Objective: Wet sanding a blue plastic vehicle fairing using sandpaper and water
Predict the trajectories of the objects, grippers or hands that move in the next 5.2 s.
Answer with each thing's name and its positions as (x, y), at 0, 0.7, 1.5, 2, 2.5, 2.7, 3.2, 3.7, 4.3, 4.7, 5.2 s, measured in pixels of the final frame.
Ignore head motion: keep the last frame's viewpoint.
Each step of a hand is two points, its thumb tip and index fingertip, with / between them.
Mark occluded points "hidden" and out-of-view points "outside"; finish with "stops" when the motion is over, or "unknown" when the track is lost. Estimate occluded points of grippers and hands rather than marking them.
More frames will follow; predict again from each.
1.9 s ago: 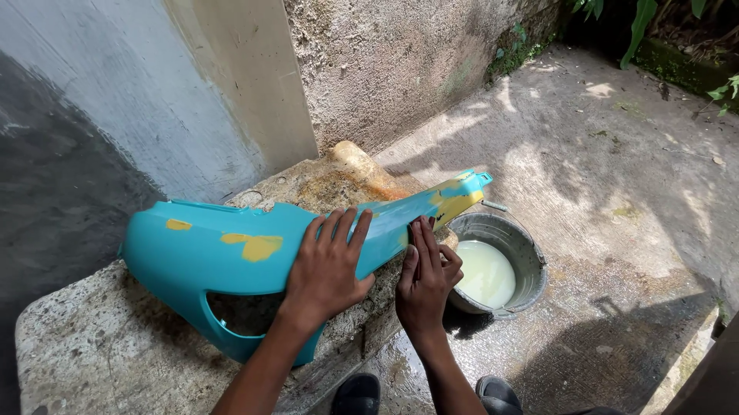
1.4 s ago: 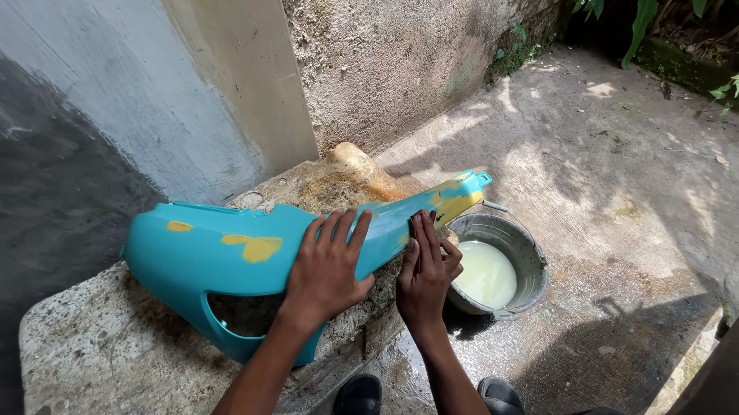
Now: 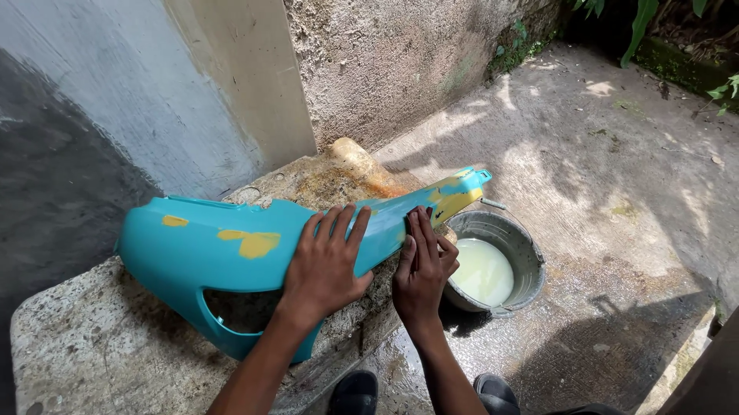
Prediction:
small dark piece of sandpaper: (417, 214) (416, 237) (418, 219) (417, 221) (417, 228) (414, 233) (415, 232) (411, 237) (421, 222) (418, 229) (424, 225)
right hand: (408, 236)/(410, 208) (401, 266)/(408, 238) (410, 242)/(412, 214) (406, 243)/(409, 216) (403, 254)/(410, 227) (402, 260)/(409, 233) (402, 259)/(408, 233) (400, 260)/(403, 232) (406, 243)/(416, 216) (403, 255)/(413, 227) (406, 250)/(420, 224)

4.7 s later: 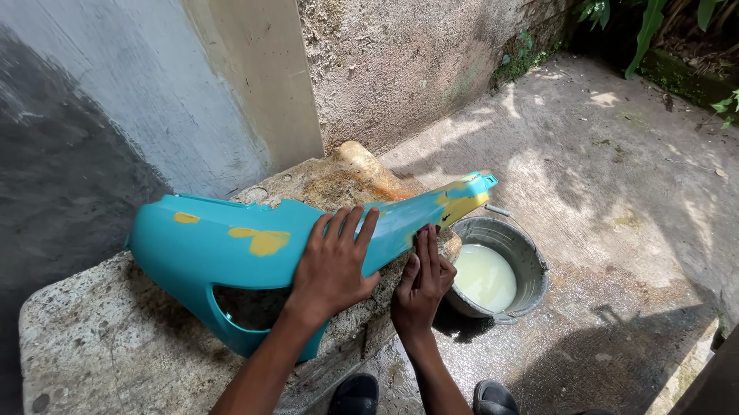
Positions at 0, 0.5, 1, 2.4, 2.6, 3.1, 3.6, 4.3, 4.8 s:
small dark piece of sandpaper: (426, 232) (432, 228) (432, 227) (422, 236) (438, 225) (443, 226) (432, 234) (417, 245) (417, 246)
right hand: (410, 257)/(421, 230) (413, 253)/(428, 227) (414, 249)/(428, 222) (406, 258)/(418, 232) (420, 247)/(433, 219) (423, 248)/(437, 222) (411, 256)/(426, 231) (398, 267)/(410, 244) (396, 266)/(413, 241)

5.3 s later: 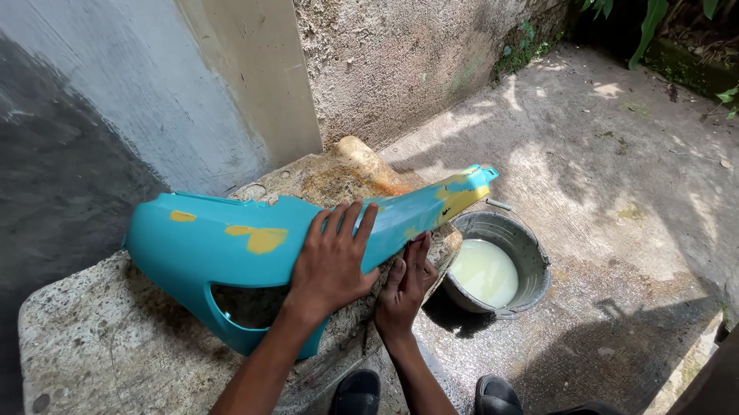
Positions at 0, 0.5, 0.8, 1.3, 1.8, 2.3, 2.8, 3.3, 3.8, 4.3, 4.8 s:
small dark piece of sandpaper: (419, 239) (417, 239) (415, 238) (415, 239) (409, 235) (409, 237) (406, 235) (414, 234) (412, 229) (408, 216) (407, 213)
right hand: (397, 262)/(416, 236) (394, 264)/(411, 238) (393, 264)/(410, 234) (393, 263)/(414, 235) (394, 260)/(402, 233) (397, 268)/(401, 240) (397, 268)/(398, 240) (405, 266)/(405, 238) (403, 254)/(402, 228) (403, 241)/(398, 215) (400, 243)/(398, 217)

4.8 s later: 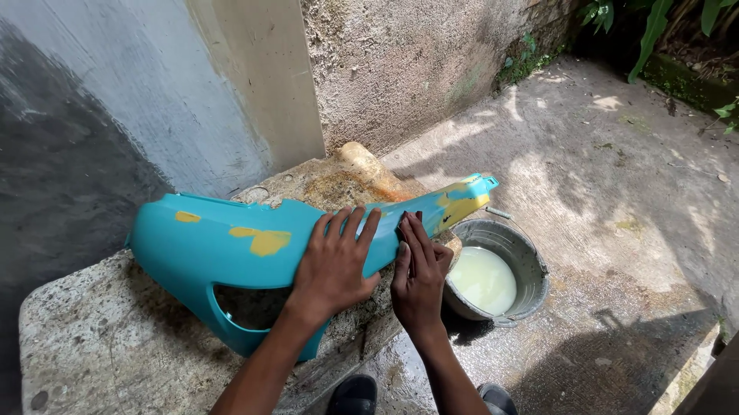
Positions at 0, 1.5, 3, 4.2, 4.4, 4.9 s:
small dark piece of sandpaper: (409, 219) (404, 223) (411, 233) (419, 222) (420, 223) (423, 226)
right hand: (401, 248)/(400, 222) (402, 248)/(395, 222) (408, 258)/(401, 234) (415, 244)/(410, 224) (416, 248)/(410, 226) (418, 250)/(413, 228)

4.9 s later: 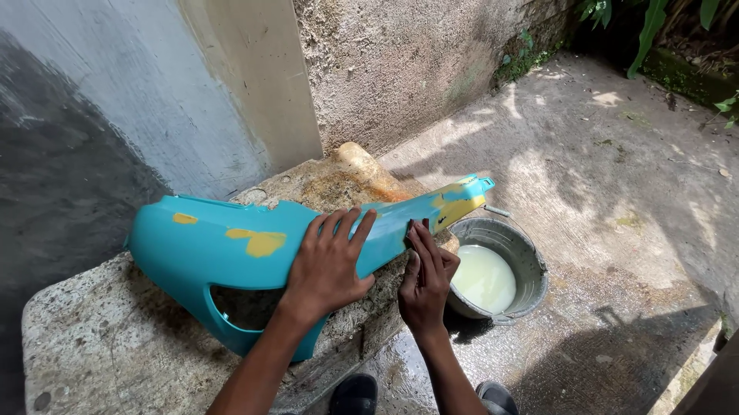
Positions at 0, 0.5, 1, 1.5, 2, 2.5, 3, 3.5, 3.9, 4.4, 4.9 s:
right hand: (413, 249)/(408, 228) (413, 254)/(410, 232) (412, 259)/(410, 236) (411, 262)/(410, 238) (409, 265)/(408, 243) (410, 262)/(409, 239) (408, 264)/(407, 241) (408, 268)/(407, 243) (406, 261)/(405, 238) stops

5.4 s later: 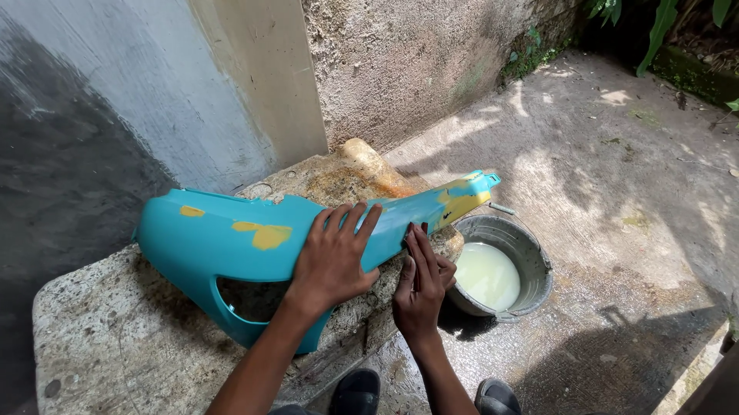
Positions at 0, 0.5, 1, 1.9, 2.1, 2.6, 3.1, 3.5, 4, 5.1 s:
small dark piece of sandpaper: (416, 229) (414, 226) (413, 221) (408, 212) (409, 235) (411, 233) (421, 231) (428, 210) (431, 210) (492, 244)
right hand: (408, 255)/(407, 231) (405, 253)/(404, 229) (406, 242)/(404, 220) (405, 239)/(398, 214) (402, 263)/(400, 239) (403, 257)/(402, 235) (413, 255)/(412, 233) (420, 232)/(419, 210) (420, 230)/(421, 207) (495, 248)/(489, 245)

